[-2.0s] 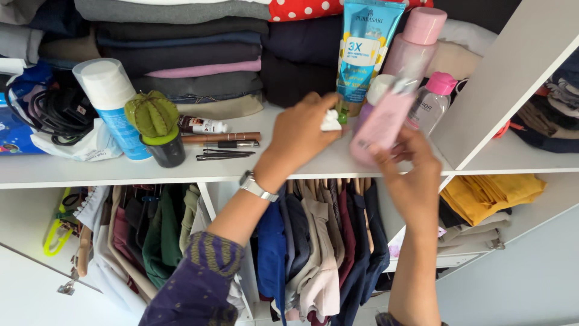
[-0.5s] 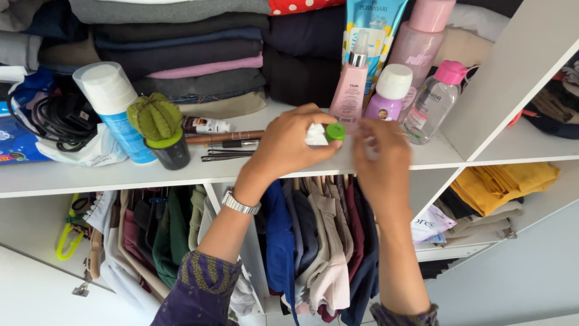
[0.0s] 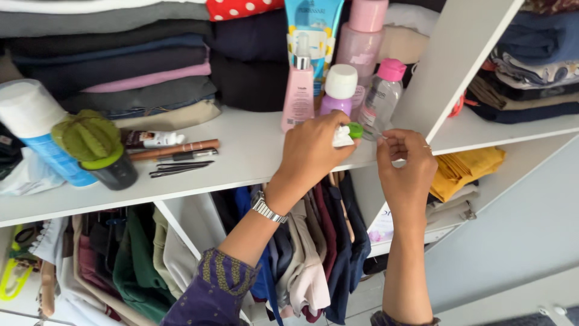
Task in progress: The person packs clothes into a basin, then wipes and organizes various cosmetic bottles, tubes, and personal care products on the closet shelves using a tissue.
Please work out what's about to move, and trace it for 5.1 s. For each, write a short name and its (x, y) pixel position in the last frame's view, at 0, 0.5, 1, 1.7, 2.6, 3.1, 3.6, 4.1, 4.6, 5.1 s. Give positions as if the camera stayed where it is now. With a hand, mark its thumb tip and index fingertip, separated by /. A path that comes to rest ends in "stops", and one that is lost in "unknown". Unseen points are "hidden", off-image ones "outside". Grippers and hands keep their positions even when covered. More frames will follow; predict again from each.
crumpled white tissue: (342, 137) (340, 141) (332, 140) (365, 238) (372, 231) (386, 249) (405, 86) (378, 84) (380, 90) (383, 100)
clear Garnier bottle with pink cap: (381, 100) (381, 100) (384, 102) (387, 99) (387, 99) (387, 99) (389, 115) (386, 98) (382, 107) (385, 113)
Biore refill pouch: (384, 225) (384, 225) (384, 225) (384, 225) (400, 216) (509, 221) outside (494, 101) (446, 68) (418, 44)
left hand: (357, 141)/(347, 126) (355, 141)/(344, 131) (352, 144)/(342, 140) (379, 231)/(376, 228) (384, 225)/(379, 221) (401, 226)/(399, 229) (426, 82)/(415, 49) (413, 81)/(404, 46) (413, 92)/(405, 59) (414, 97)/(404, 61)
right hand: (380, 140)/(386, 134) (384, 131)/(411, 118) (383, 127)/(395, 108) (468, 181)/(472, 179) (391, 217)/(395, 220) (497, 225)/(504, 229) (559, 217)/(561, 226) (490, 105)/(494, 128) (427, 108)/(472, 97) (393, 126)/(412, 119)

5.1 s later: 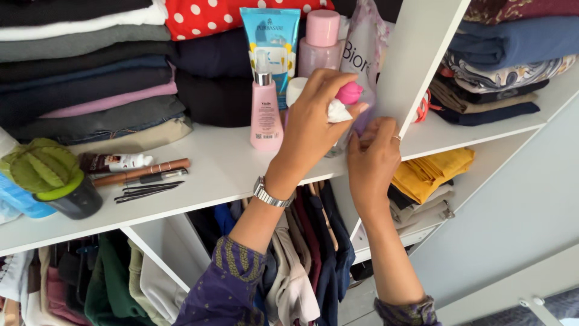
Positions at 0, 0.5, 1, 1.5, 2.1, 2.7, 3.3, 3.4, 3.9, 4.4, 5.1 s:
small green-capped jar: (318, 141) (318, 141) (318, 141) (318, 141) (316, 138) (344, 137) (358, 136) stops
crumpled white tissue: (338, 111) (340, 118) (353, 114) (294, 167) (312, 154) (298, 159) (233, 189) (203, 184) (67, 213) (74, 211) (102, 247)
clear Garnier bottle with pink cap: (344, 122) (344, 110) (353, 102) (337, 104) stops
brown and white cream tube: (116, 162) (116, 162) (116, 162) (116, 162) (116, 162) (116, 162) (116, 162) (116, 162) (116, 162) (116, 162) (140, 152)
brown cosmetic pencil: (141, 171) (141, 171) (141, 171) (141, 171) (141, 171) (141, 171) (141, 171) (141, 171) (141, 171) (137, 167) (152, 155)
left hand: (366, 107)/(352, 75) (364, 123)/(352, 70) (369, 121)/(355, 65) (315, 153)/(295, 144) (315, 153)/(305, 153) (301, 161)/(306, 146) (239, 172)/(238, 167) (208, 167)/(204, 162) (109, 186)/(26, 185) (106, 186)/(35, 183) (108, 211)/(70, 209)
right hand: (354, 134)/(370, 126) (355, 127)/(363, 115) (360, 150)/(366, 130) (336, 142)/(357, 120) (344, 142)/(353, 128) (332, 148)/(349, 128) (338, 147)/(370, 142) (337, 157)/(369, 145) (181, 155)/(167, 145) (162, 168)/(160, 158) (160, 153)/(161, 140)

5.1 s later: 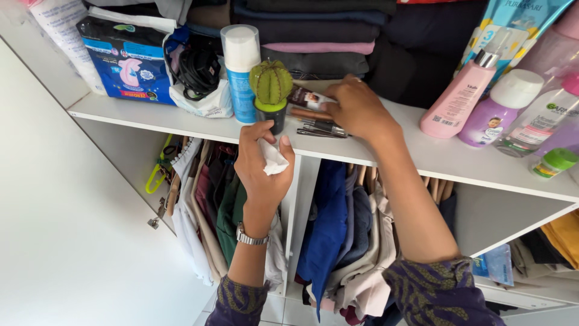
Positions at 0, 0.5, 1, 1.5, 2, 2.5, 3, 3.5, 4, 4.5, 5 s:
crumpled white tissue: (273, 159) (298, 164) (341, 174) (372, 183) (377, 185) (388, 170) (398, 129) (399, 74) (404, 84) (406, 94) (378, 96)
brown and white cream tube: (310, 99) (327, 83) (414, 106) (438, 120) (442, 122) (468, 125) (442, 124) (430, 66) (429, 79) (430, 77) (432, 84)
left hand: (285, 135)/(269, 122) (308, 142)/(301, 128) (365, 154)/(363, 141) (401, 173)/(402, 136) (401, 170)/(407, 139) (415, 149)/(419, 132) (440, 133)/(426, 130) (423, 78)/(407, 69) (422, 99)/(406, 79) (408, 116)/(409, 97) (389, 110)/(388, 88)
right hand: (322, 106)/(326, 95) (348, 102)/(345, 88) (399, 141)/(391, 125) (416, 155)/(407, 134) (421, 157)/(409, 140) (444, 158)/(434, 138) (436, 149)/(419, 141) (445, 148)/(431, 131) (447, 148)/(433, 137) (452, 144)/(440, 133) (447, 148)/(434, 138)

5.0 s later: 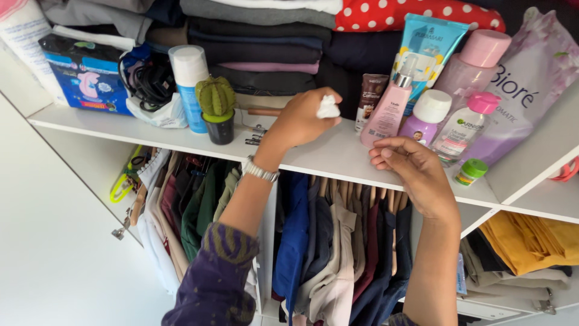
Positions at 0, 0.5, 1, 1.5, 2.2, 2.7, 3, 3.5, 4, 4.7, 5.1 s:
crumpled white tissue: (327, 108) (333, 158) (385, 252) (416, 282) (423, 275) (438, 294) (414, 286) (471, 284) outside outside outside
pink plastic bag of cotton pads: hidden hidden hidden (456, 238) (456, 238) (455, 230) (474, 219) (518, 248) (509, 308) outside outside
left hand: (337, 121)/(336, 101) (347, 143)/(352, 130) (403, 255)/(405, 253) (419, 286)/(431, 279) (425, 275)/(419, 259) (441, 277)/(442, 276) (420, 273)/(422, 270) (492, 284)/(469, 264) outside/(464, 325) outside outside
right hand: (386, 154)/(376, 145) (412, 176)/(406, 169) (514, 276)/(509, 268) (434, 289)/(428, 285) (458, 285)/(453, 281) (420, 240)/(429, 222) (451, 231)/(452, 223) (499, 296)/(487, 270) outside/(483, 314) outside outside

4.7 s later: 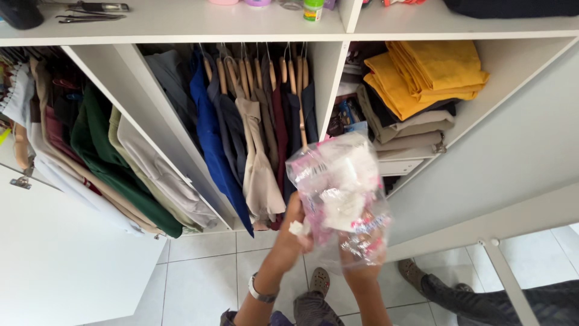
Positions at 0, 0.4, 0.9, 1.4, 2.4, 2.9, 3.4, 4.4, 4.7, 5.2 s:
crumpled white tissue: (298, 228) (321, 254) (319, 237) (290, 210) (261, 202) (257, 198) (260, 202) (284, 246) (260, 270) (238, 297)
pink plastic bag of cotton pads: (339, 195) (350, 219) (346, 201) (326, 184) (318, 186) (307, 208) (315, 207) (300, 266) (290, 298) outside
left hand: (308, 235)/(310, 189) (353, 277)/(333, 203) (351, 261)/(329, 191) (327, 216)/(302, 169) (287, 206)/(281, 176) (285, 198)/(286, 188) (286, 203)/(288, 197) (286, 244)/(290, 234) (275, 263)/(274, 259) (267, 281)/(262, 263)
right hand: (344, 233)/(355, 228) (335, 226)/(344, 210) (334, 206)/(348, 184) (321, 213)/(325, 182) (345, 185)/(346, 178) (337, 195)/(334, 179) (347, 182)/(342, 179) (321, 234)/(319, 222) (330, 248)/(328, 241) (278, 268)/(280, 260)

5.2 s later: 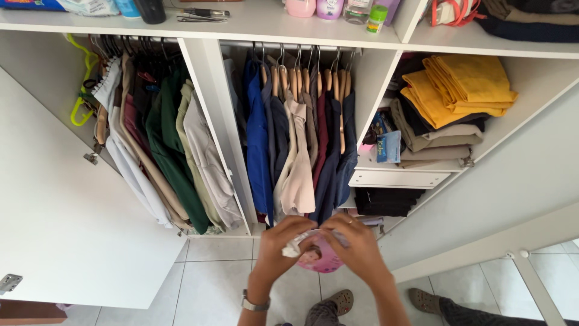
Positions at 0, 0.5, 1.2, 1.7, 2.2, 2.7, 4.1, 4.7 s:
crumpled white tissue: (291, 249) (302, 242) (296, 250) (300, 257) (303, 263) (322, 243) (399, 208) (338, 178)
pink plastic bag of cotton pads: (321, 252) (321, 266) (313, 268) (315, 268) (320, 278) (339, 251) (410, 220) (364, 201)
left hand: (316, 240)/(314, 222) (315, 240)/(315, 233) (299, 250)/(305, 239) (302, 252)/(309, 248) (306, 260)/(311, 250) (320, 235)/(332, 229) (393, 214)/(403, 204) (338, 177)/(347, 175)
right hand: (323, 234)/(326, 227) (326, 242)/(328, 236) (321, 247)/(321, 241) (324, 250)/(322, 248) (337, 252)/(330, 252) (363, 236)/(359, 231) (426, 214)/(428, 208) (413, 194)/(416, 189)

